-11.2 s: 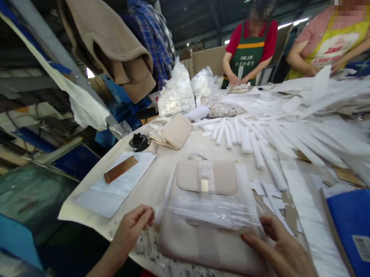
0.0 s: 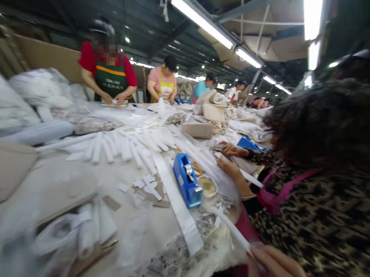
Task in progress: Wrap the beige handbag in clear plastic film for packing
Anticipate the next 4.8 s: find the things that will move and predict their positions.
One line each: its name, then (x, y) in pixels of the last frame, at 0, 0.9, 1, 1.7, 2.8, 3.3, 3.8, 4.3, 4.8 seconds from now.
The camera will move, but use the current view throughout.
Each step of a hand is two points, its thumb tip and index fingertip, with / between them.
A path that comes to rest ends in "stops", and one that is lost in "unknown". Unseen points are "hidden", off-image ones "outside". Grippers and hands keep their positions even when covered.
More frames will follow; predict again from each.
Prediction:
white foam tube sleeve: (236, 232) outside outside outside outside outside outside outside outside

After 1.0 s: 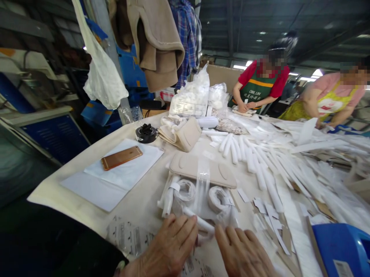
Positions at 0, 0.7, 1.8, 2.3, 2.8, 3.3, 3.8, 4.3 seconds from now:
white foam tube sleeve: (203, 224) (196, 221) (194, 223) (206, 228) (209, 230) (204, 228) (201, 220) (200, 225)
left hand: (186, 245)/(198, 229) (178, 197)/(176, 207) (183, 216)/(190, 217) (207, 235)/(205, 225) (205, 233)/(200, 235) (202, 231)/(197, 235) (199, 228)/(208, 218) (201, 239)/(204, 224)

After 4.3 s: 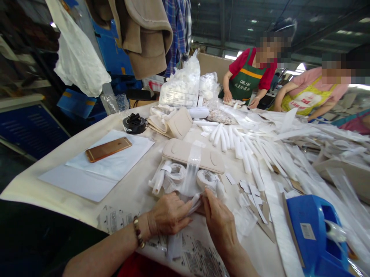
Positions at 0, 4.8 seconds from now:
left hand: (191, 217)/(195, 204) (187, 209)/(183, 214)
right hand: (206, 201)/(205, 191) (207, 232)/(204, 225)

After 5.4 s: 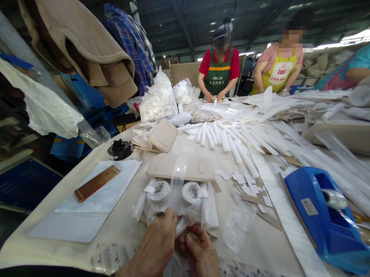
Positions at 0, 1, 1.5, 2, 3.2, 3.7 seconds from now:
white foam tube sleeve: (180, 227) (180, 227) (181, 226) (179, 226) (172, 224) (176, 222)
left hand: (170, 224)/(175, 228) (179, 221)/(178, 216) (179, 216)/(181, 223) (187, 224)/(184, 218) (182, 233)/(190, 226) (182, 223)/(185, 223)
right hand: (187, 234)/(190, 230) (186, 228)/(187, 227) (187, 224)/(190, 221) (189, 227)/(189, 223) (189, 223)/(193, 214) (189, 223)/(194, 219)

